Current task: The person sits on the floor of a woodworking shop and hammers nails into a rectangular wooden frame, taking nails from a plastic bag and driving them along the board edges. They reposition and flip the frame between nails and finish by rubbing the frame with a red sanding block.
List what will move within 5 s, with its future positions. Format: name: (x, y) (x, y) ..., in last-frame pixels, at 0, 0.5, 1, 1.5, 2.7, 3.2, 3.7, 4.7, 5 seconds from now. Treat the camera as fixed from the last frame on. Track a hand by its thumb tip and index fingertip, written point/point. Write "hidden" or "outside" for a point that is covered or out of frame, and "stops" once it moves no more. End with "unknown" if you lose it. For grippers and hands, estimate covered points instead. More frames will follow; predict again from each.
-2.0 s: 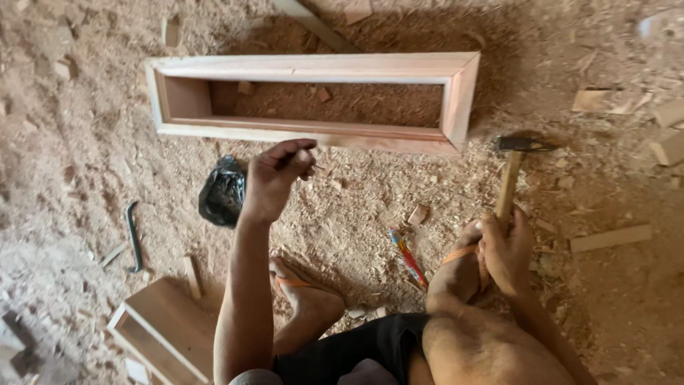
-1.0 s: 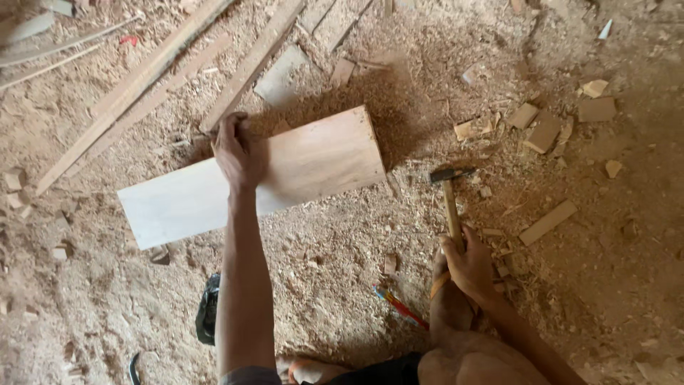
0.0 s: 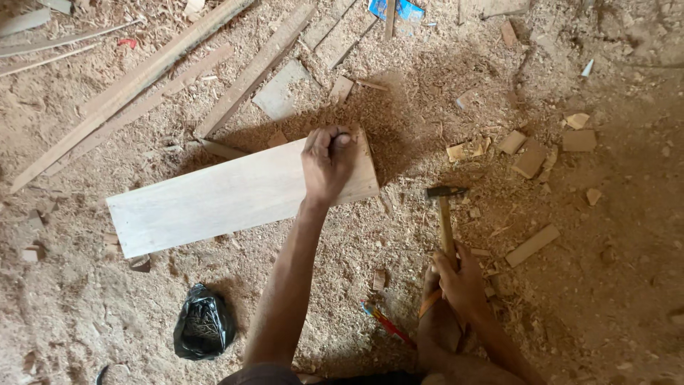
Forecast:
wooden-handled hammer: (446, 222) (421, 159) (381, 158) (406, 142) (439, 104) (460, 174) (416, 149) (537, 166) (360, 134)
small metal nail: (348, 136) (359, 135) (361, 135) (361, 128) hidden hidden hidden hidden hidden
left hand: (344, 133)/(346, 139) (358, 131)/(357, 133) (360, 140)/(356, 136) (320, 117)/(324, 125) (320, 109)/(315, 107) (325, 113)/(323, 120) (333, 115)/(326, 112) (312, 104)/(323, 128) (313, 125)/(303, 104)
right hand: (438, 255)/(437, 251) (427, 196)/(432, 173) (396, 187)/(394, 158) (419, 189)/(430, 150) (427, 164)/(425, 164) (425, 181)/(433, 168) (406, 181)/(421, 172) (471, 162)/(437, 169) (332, 129)/(339, 145)

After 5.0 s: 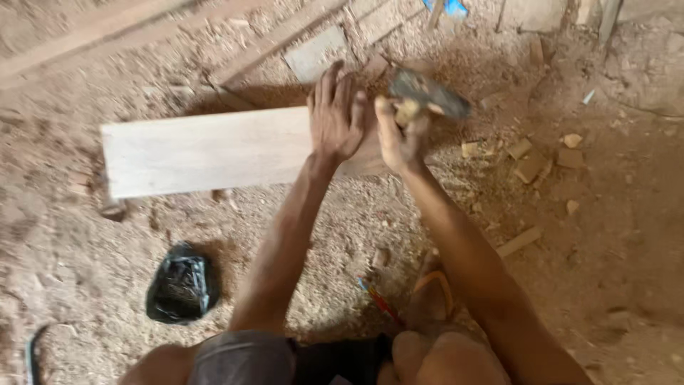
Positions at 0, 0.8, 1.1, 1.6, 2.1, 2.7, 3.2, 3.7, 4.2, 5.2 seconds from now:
long rectangular wooden frame: (248, 150) (242, 110) (242, 113) (255, 135) (257, 162) (260, 190) (260, 196) (260, 196) (260, 196) (272, 181)
wooden-handled hammer: (411, 109) (495, 159) (488, 157) (480, 196) (488, 221) (444, 252) (434, 251) (432, 250) (436, 245) (425, 250)
left hand: (360, 93)/(349, 71) (321, 78)/(335, 59) (312, 74)/(328, 61) (319, 104)/(297, 81) (324, 172)/(286, 156) (312, 221)/(291, 203) (161, 286)/(161, 293) (180, 299)/(180, 305) (178, 309)/(178, 313) (294, 167)/(289, 154)
right hand: (387, 99)/(387, 117) (458, 162)/(462, 181) (456, 167)/(463, 183) (451, 204)/(457, 218) (465, 229)/(470, 241) (432, 262)/(429, 275) (423, 261)/(426, 269) (421, 261)/(426, 275) (424, 258)/(431, 270) (417, 260)/(423, 275)

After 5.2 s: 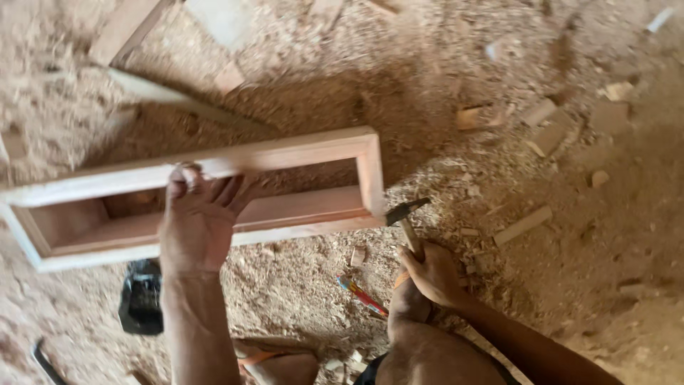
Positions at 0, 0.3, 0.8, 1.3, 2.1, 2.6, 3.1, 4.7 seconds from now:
long rectangular wooden frame: (198, 200) (212, 193) (220, 213) (226, 205) (225, 233) (217, 236) (209, 245) (188, 193)
wooden-handled hammer: (411, 235) (405, 238) (407, 237) (414, 232) (427, 228) (432, 247) (417, 229) (417, 219)
small metal nail: (189, 166) (168, 136) (165, 196) (208, 250) (322, 213) hidden hidden hidden
left hand: (216, 187)/(202, 175) (189, 145)/(190, 137) (181, 201)/(183, 194) (231, 245)/(226, 237) (308, 193)/(316, 201) (313, 170)/(318, 150) (319, 179)/(322, 159) (273, 97)/(278, 86)
right hand: (401, 249)/(408, 263) (397, 251)/(405, 261) (402, 251)/(409, 260) (403, 246)/(409, 258) (419, 246)/(419, 253) (442, 267)/(442, 241) (436, 261)/(428, 233) (415, 245)/(420, 210)

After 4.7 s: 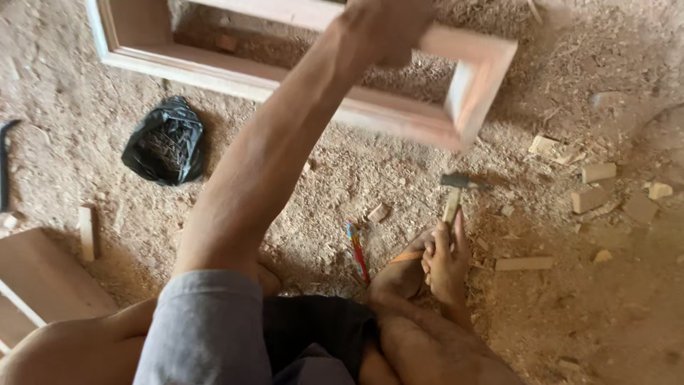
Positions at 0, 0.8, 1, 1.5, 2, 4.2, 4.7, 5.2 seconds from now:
long rectangular wooden frame: (299, 59) (289, 102) stops
wooden-handled hammer: (452, 206) (454, 205) (451, 203) (448, 203) (459, 187) hidden hidden hidden
black plastic bag of nails: (166, 142) (166, 142) (166, 142) (166, 142) (166, 142) hidden outside outside
left hand: (412, 29)/(419, 24) (331, 38)/(330, 33) (338, 31)/(333, 26) (372, 9)/(362, 10) outside unknown
right hand: (441, 225)/(456, 202) (439, 217)/(463, 200) (437, 216)/(461, 200) (435, 211)/(458, 195) (436, 205)/(459, 189) unknown

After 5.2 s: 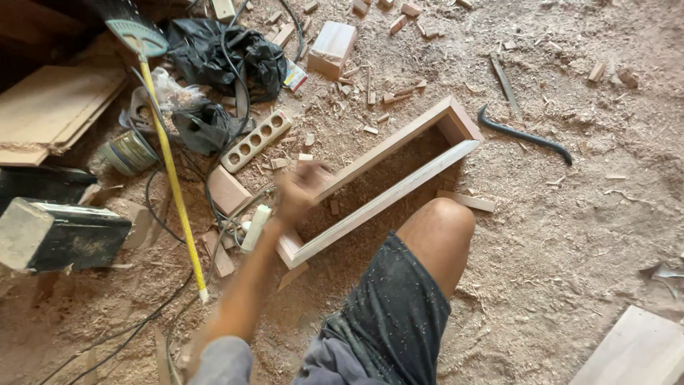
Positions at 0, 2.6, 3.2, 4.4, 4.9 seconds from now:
long rectangular wooden frame: (636, 351) (636, 351) outside outside outside
left hand: (324, 174)/(327, 167) outside outside outside/(566, 381) outside/(573, 383)
right hand: (584, 341)/(594, 327) outside outside outside outside

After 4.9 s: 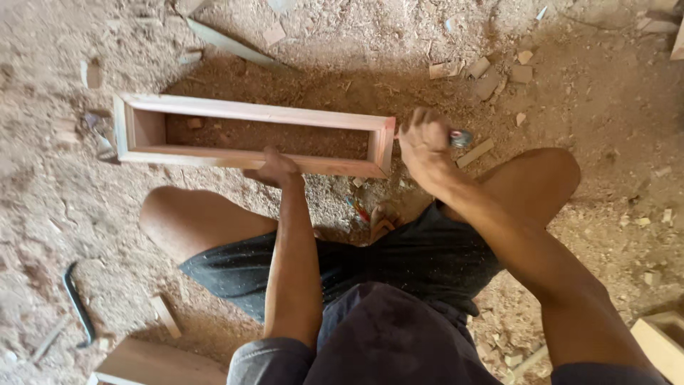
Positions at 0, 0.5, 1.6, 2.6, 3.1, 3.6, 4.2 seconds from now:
long rectangular wooden frame: (254, 136) (256, 126) (283, 118) (271, 131) (268, 128) (264, 125) (265, 119)
scraper with red-coated blade: (419, 130) (433, 144) (435, 112) (380, 162) (390, 169) (398, 161) (419, 156)
left hand: (269, 147)/(240, 164) (265, 129)/(232, 144) (288, 125)/(296, 125) (240, 161)/(265, 130) (241, 163)/(261, 131) (238, 156)/(259, 133) (272, 143)/(284, 132)
right hand: (409, 132)/(400, 134) (433, 153)/(424, 138) (418, 123)/(414, 123) (344, 185)/(389, 145) (358, 187)/(378, 153) (373, 174)/(372, 173) (402, 158)/(397, 156)

